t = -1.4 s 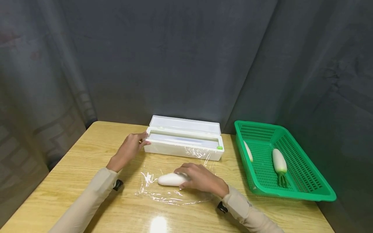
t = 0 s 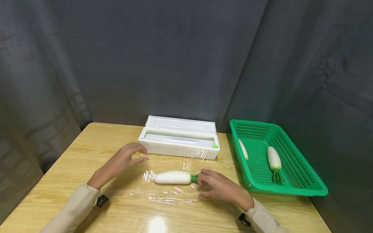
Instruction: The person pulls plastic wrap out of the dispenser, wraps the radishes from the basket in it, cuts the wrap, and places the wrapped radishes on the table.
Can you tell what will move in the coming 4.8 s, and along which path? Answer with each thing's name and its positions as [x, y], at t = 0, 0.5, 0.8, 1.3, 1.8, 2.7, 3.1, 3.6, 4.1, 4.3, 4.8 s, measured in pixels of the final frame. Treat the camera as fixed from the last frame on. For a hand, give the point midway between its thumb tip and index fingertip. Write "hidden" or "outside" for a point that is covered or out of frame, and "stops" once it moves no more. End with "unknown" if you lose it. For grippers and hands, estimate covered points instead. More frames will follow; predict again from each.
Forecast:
clear plastic wrap sheet: [174, 185] [175, 185] [175, 185] [175, 181] [176, 173] [176, 169] stops
left hand: [148, 160] [145, 194] [141, 199] [139, 195] [140, 186] [144, 170] [144, 170] [144, 168] [164, 175] stops
right hand: [202, 195] [203, 199] [208, 201] [212, 198] [214, 187] [207, 171] [209, 169] [208, 172] [188, 178] stops

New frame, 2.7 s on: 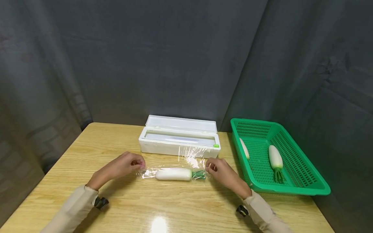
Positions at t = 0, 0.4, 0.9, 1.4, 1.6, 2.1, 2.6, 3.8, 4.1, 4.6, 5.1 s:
white radish with green stalks: [177, 174] [176, 173] [176, 174] [176, 174] [177, 173] [176, 173] [176, 171] [178, 166] [177, 165] [178, 163] [176, 161]
clear plastic wrap sheet: [176, 169] [176, 168] [176, 169] [175, 168] [177, 167] [176, 167] [176, 165] [177, 161] [177, 161] [178, 160] [176, 158]
left hand: [144, 170] [145, 170] [144, 168] [165, 175] [168, 178] [166, 176] [167, 174] [171, 167] [171, 167] [168, 162] [169, 161]
right hand: [208, 171] [210, 168] [208, 171] [189, 177] [189, 178] [189, 177] [188, 176] [188, 169] [196, 168] [196, 170] [188, 163]

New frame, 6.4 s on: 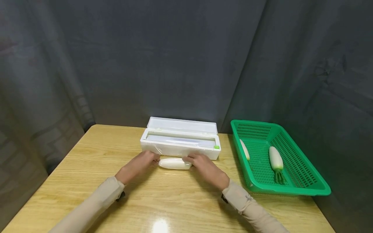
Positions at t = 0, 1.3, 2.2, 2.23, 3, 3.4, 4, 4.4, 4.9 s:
white radish with green stalks: [177, 164] [181, 166] [186, 166] stops
left hand: [158, 166] [165, 167] [193, 151] [195, 150] [216, 149] [219, 148] [216, 148] [215, 148] [208, 147]
right hand: [189, 166] [208, 151] [215, 149] [215, 149] [215, 151] [216, 151] stops

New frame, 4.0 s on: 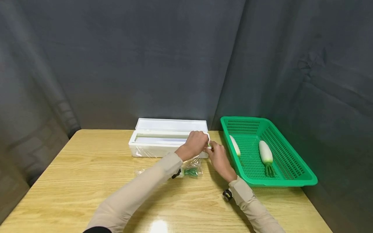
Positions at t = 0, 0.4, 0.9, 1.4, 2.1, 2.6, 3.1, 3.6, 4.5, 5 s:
small green slide cutter: [205, 146] [204, 146] [202, 145] [195, 145] [175, 144] [162, 143] [150, 142] [138, 141] [134, 141] [133, 141]
left hand: [207, 146] [206, 146] [199, 146] [194, 146] [175, 146] [161, 147] [149, 145] [138, 142] [133, 142] [152, 153]

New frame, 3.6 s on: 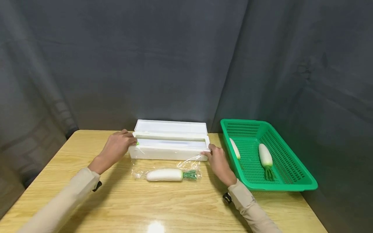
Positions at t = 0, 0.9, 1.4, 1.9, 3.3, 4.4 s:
left hand: [137, 144] [132, 144] [151, 155] [164, 170] [164, 176] [165, 180]
right hand: [208, 155] [208, 155] [205, 150] [187, 162] [177, 177] [177, 182]

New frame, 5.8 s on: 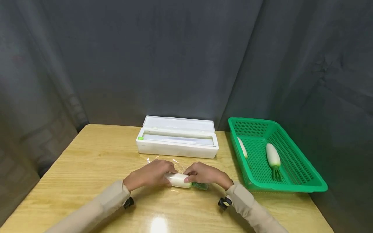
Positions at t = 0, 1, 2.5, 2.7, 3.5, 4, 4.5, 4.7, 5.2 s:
white radish with green stalks: [180, 181] [180, 175] [181, 169] [180, 168] stops
clear plastic wrap sheet: [178, 176] [179, 173] [180, 168] stops
left hand: [174, 185] [176, 180] [178, 172] [177, 170] [178, 170] [178, 167] [178, 168] [177, 169] [175, 167]
right hand: [185, 184] [183, 179] [185, 173] [185, 169] [185, 171] [197, 172] [201, 170] [203, 174] [193, 172]

